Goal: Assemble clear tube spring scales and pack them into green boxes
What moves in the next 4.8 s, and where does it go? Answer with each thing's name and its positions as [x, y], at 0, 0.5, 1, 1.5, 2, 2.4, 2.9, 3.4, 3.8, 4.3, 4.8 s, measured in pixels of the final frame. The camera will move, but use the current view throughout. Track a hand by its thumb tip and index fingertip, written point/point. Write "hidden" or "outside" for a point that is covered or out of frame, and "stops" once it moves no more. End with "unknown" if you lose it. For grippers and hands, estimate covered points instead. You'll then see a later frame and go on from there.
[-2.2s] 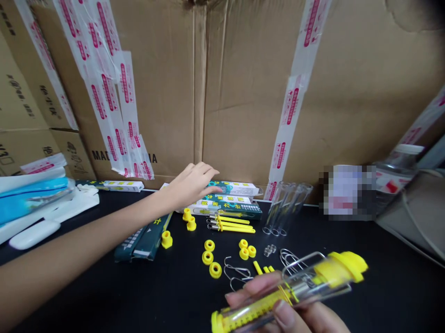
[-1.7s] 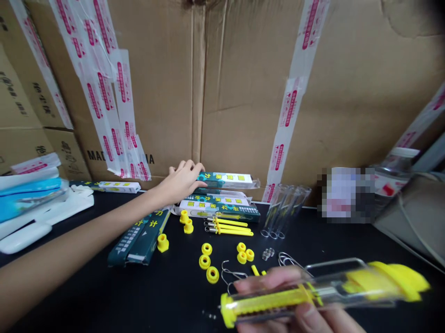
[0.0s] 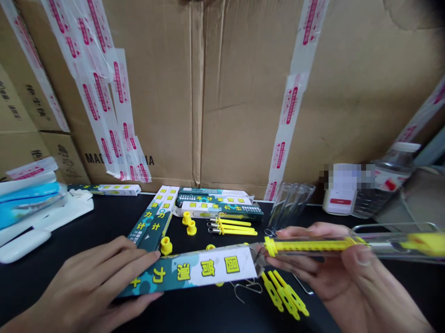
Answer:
assembled clear tube spring scale: [362, 245] [358, 251] [342, 249] [331, 252] [298, 252] [296, 255] [290, 262] [274, 265] [268, 273] hidden hidden
green and white long box: [181, 272] [178, 263] [179, 270] [182, 276] [186, 280] [182, 268] [183, 264] [185, 266] [185, 272] [183, 267] [184, 277]
left hand: [145, 277]/[155, 257] [147, 268]/[156, 253] [142, 271]/[155, 254] [143, 277]/[158, 259] [151, 286]/[162, 263] [153, 280]/[159, 255] [148, 280]/[156, 249] [156, 275]/[163, 249] [155, 277]/[163, 251] [155, 277]/[164, 250] [152, 284]/[162, 254]
right hand: [346, 239]/[315, 236] [341, 244]/[312, 245] [312, 242]/[288, 242] [303, 246]/[277, 246] [282, 252]/[281, 228] [316, 236]/[287, 237] [298, 257]/[290, 257] [286, 252]/[259, 244] [263, 271]/[268, 271] [257, 282]/[253, 255] [259, 287]/[256, 273]

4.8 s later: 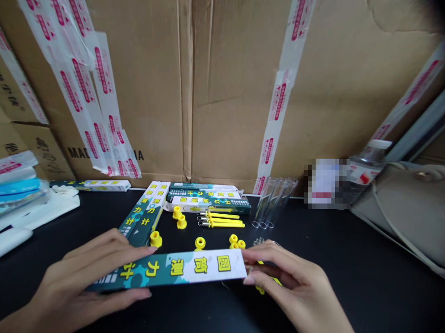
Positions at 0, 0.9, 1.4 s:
right hand: [242, 274]/[239, 261] [246, 267]/[237, 241] [245, 261]/[234, 242]

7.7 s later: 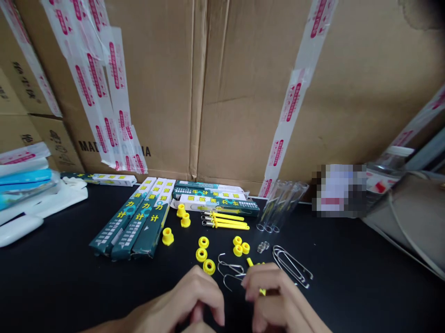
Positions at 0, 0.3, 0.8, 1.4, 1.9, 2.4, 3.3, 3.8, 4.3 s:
yellow rod with spring: [228, 226] [228, 226] [217, 223] [205, 270] [206, 275] [195, 249] [199, 271] [199, 278] [199, 281]
yellow ring cap: [209, 267] [209, 267] [209, 267] [209, 267] [209, 267] [209, 267] [236, 264] [232, 266] [218, 278]

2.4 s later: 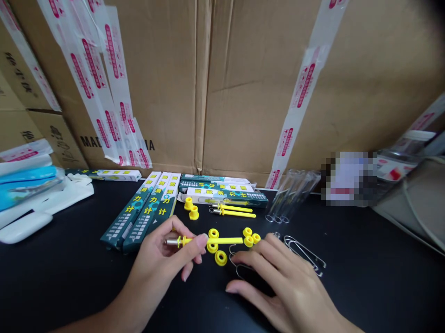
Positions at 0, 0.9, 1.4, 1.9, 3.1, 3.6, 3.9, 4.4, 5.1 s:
yellow rod with spring: [208, 241] [212, 263] [213, 270] [213, 273] [212, 257] [221, 269] [223, 263] [218, 277] [228, 297]
yellow ring cap: [221, 258] [249, 255] [246, 257] [233, 269] [210, 256] [207, 268] hidden hidden hidden
metal wire hook: hidden hidden hidden hidden [240, 268] [245, 292] [243, 290] [254, 274] [245, 286]
left hand: [209, 233]/[189, 244] [217, 262]/[216, 269] [215, 267]/[203, 279] [224, 273]/[223, 274] [222, 260]/[219, 265] [220, 266]/[214, 278] [211, 261]/[220, 271] [212, 273]/[223, 288] [215, 285]/[232, 296]
right hand: [231, 284]/[236, 266] [249, 260]/[246, 236] [244, 265]/[246, 242] [237, 279]/[230, 267] [255, 264]/[248, 271] [254, 276]/[247, 287] [263, 279]/[250, 299] [264, 260]/[256, 279] [257, 270]/[250, 289]

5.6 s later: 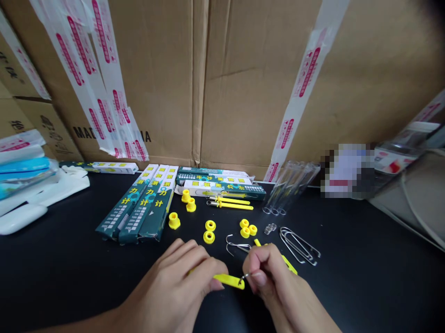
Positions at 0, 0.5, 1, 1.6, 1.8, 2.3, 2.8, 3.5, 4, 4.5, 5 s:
yellow rod with spring: [220, 277] [220, 278] [217, 266] [220, 284] [221, 287] [225, 299] [224, 304] [225, 315] [228, 322] [227, 293] [208, 284]
metal wire hook: [245, 277] [241, 274] [233, 269] [231, 280] [230, 283] [220, 304] [220, 305] [216, 321] [216, 325] [234, 301] [238, 289]
left hand: [206, 271]/[225, 286] [205, 273]/[223, 286] [192, 268]/[230, 268] [206, 270]/[219, 298] [206, 270]/[218, 301] [203, 277]/[214, 312] [200, 291]/[207, 325] [203, 281]/[218, 325] [211, 284]/[220, 327] [205, 274]/[231, 300] [220, 275]/[228, 270]
right hand: [254, 261]/[251, 282] [251, 261]/[247, 280] [250, 260]/[235, 270] [244, 283]/[228, 275] [249, 287]/[229, 277] [249, 299]/[234, 288] [243, 312]/[234, 300] [243, 311]/[243, 330] [242, 312]/outside [246, 279]/[238, 288] [224, 327]/[230, 259]

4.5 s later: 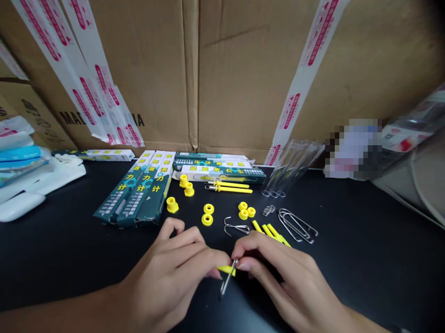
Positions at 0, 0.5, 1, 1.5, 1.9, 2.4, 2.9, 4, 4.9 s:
yellow rod with spring: [222, 269] [204, 262] [209, 257] [210, 254] [218, 256] [222, 266] [234, 268] [203, 256] [190, 252]
yellow ring cap: hidden hidden hidden hidden hidden [219, 250] [234, 239] [204, 249] [179, 299]
metal wire hook: [229, 277] [233, 266] [236, 265] [238, 246] [237, 258] [235, 284] [231, 323] [183, 292] [156, 313]
left hand: [201, 253]/[227, 276] [216, 254]/[224, 249] [215, 249]/[231, 239] [211, 248]/[229, 245] [206, 246]/[229, 254] [224, 314]/[240, 307] [214, 267]/[236, 272] [212, 223]/[218, 240] [212, 213]/[209, 233]
right hand: [241, 256]/[234, 264] [220, 299]/[225, 239] [228, 276]/[231, 226] [237, 245]/[244, 270] [237, 243]/[243, 277] [218, 266]/[242, 316] [218, 260]/[236, 279] [221, 289]/[212, 303] [223, 289]/[220, 308]

